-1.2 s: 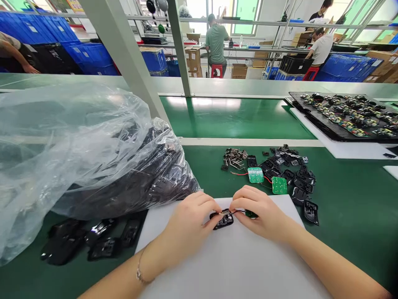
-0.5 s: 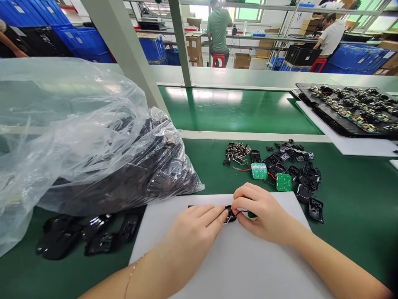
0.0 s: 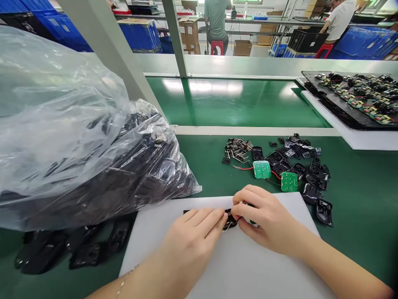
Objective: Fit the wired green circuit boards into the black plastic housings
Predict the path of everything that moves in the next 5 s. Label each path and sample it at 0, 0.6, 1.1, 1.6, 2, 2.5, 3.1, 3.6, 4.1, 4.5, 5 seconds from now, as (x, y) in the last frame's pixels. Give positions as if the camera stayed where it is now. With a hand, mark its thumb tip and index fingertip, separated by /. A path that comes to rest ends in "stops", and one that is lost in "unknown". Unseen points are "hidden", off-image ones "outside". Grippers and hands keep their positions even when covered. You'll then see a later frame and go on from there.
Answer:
wired green circuit board: (254, 222) (254, 216) (256, 216) (258, 221) (256, 226) (256, 223) (255, 219) (256, 215) stops
small black plastic clip: hidden hidden hidden hidden hidden (188, 214) (188, 214) (188, 214) (188, 214) (188, 206) (233, 191)
left hand: (216, 228)/(228, 222) (220, 223)/(228, 219) (232, 234)/(232, 229) (224, 223)/(232, 225) (224, 224)/(228, 224) (222, 231)/(234, 228) (221, 228)/(230, 227) (221, 242)/(228, 230) (220, 245)/(224, 235) (218, 246)/(227, 229) unknown
right hand: (239, 212)/(236, 222) (240, 218)/(229, 218) (237, 223)/(231, 231) (237, 219)/(234, 229) (238, 218)/(235, 228) (239, 218)/(234, 228) (242, 216)/(242, 227) (239, 215)/(239, 223) (205, 190)/(209, 197) (190, 214)/(182, 217) (234, 194)/(225, 183)

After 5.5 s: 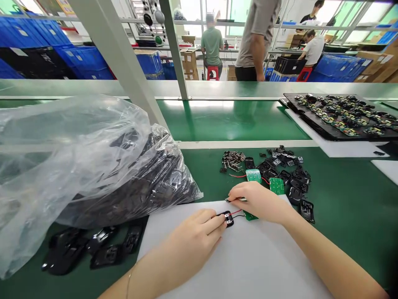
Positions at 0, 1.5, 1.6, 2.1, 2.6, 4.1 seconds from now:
left hand: (218, 234)/(230, 232) (223, 224)/(229, 225) (224, 224)/(229, 225) (223, 222)/(230, 223) (219, 226)/(228, 225) (223, 229)/(231, 226)
right hand: (232, 199)/(231, 209) (234, 217)/(232, 220) (234, 218)/(231, 220) (234, 216)/(231, 219) (233, 216)/(233, 221) (233, 226)/(230, 219)

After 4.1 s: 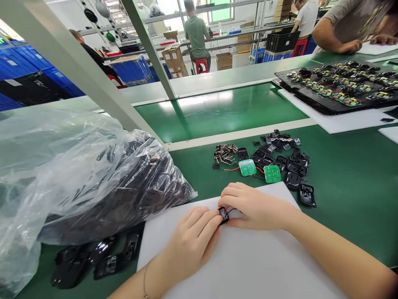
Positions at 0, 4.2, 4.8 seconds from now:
black plastic housing: (223, 215) hidden (353, 122)
black plastic housing: hidden (83, 143) (201, 204)
left hand: (215, 226)/(225, 222) (227, 216)/(228, 206) (183, 196)/(205, 203)
right hand: (228, 222)/(225, 215) (78, 139)/(92, 142) (206, 205)/(209, 204)

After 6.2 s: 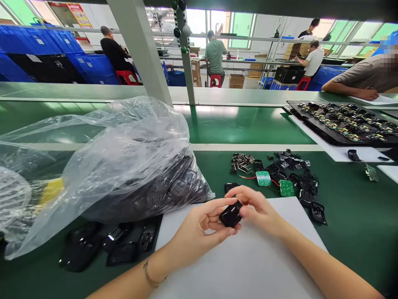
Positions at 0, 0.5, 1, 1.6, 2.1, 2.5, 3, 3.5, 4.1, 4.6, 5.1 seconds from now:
black plastic housing: (231, 214) (235, 212) (231, 207) (245, 232) (240, 228) (239, 219) (234, 216) (228, 205) (229, 200) (227, 200) (230, 205)
small metal pins: hidden hidden hidden hidden hidden hidden hidden (248, 166) (241, 195) (241, 186) (240, 189)
left hand: (235, 232)/(239, 204) (239, 226)/(234, 200) (232, 212)/(229, 197) (233, 239)/(249, 235) (228, 237)/(243, 222) (228, 228)/(240, 209) (229, 221)/(233, 201) (227, 210)/(223, 189) (222, 207)/(221, 187) (223, 208)/(221, 188) (227, 212)/(226, 191)
right hand: (232, 207)/(227, 203) (238, 194)/(228, 209) (239, 193)/(226, 199) (272, 165)/(272, 166) (266, 154)/(267, 151) (244, 155)/(245, 152) (242, 155)/(243, 151) (251, 161)/(243, 163) (243, 198)/(238, 187) (247, 188)/(237, 184) (243, 185)/(236, 183)

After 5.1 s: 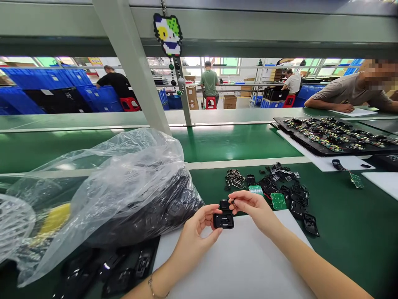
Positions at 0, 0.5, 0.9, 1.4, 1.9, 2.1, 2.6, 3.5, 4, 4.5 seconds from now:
black plastic housing: (223, 221) (225, 223) (222, 220) (224, 221) (227, 237) stops
wired green circuit board: (256, 190) (256, 190) (256, 190) (256, 190) (256, 190) (256, 190) (256, 190) (256, 190) (256, 193) (240, 195)
left hand: (220, 228)/(219, 208) (223, 230)/(218, 206) (222, 227)/(216, 205) (221, 229)/(219, 210) (222, 246)/(230, 234) (224, 245)/(232, 239) (223, 241)/(229, 232) (217, 226)/(223, 224) (216, 224)/(220, 220) (211, 211)/(214, 204)
right hand: (234, 200)/(228, 199) (225, 218)/(217, 221) (229, 217)/(216, 211) (222, 216)/(217, 215) (231, 234)/(230, 235) (231, 213)/(233, 217) (273, 182)/(263, 180) (269, 180)/(269, 176) (257, 201)/(248, 187) (236, 193)/(227, 180)

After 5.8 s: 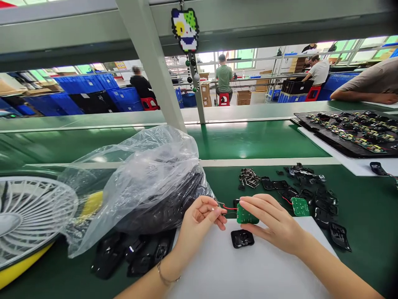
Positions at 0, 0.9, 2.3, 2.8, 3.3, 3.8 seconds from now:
wired green circuit board: (248, 213) (248, 215) (257, 233) (271, 223) (269, 231) (269, 230)
left hand: (222, 206)/(216, 208) (220, 210)/(225, 223) (234, 217)/(226, 232) (241, 221)/(239, 226) (240, 223)/(236, 232) (241, 230)/(242, 242)
right hand: (245, 223)/(241, 203) (248, 223)/(242, 204) (243, 234)/(232, 221) (249, 223)/(247, 227) (248, 237)/(247, 235) (250, 234)/(249, 241)

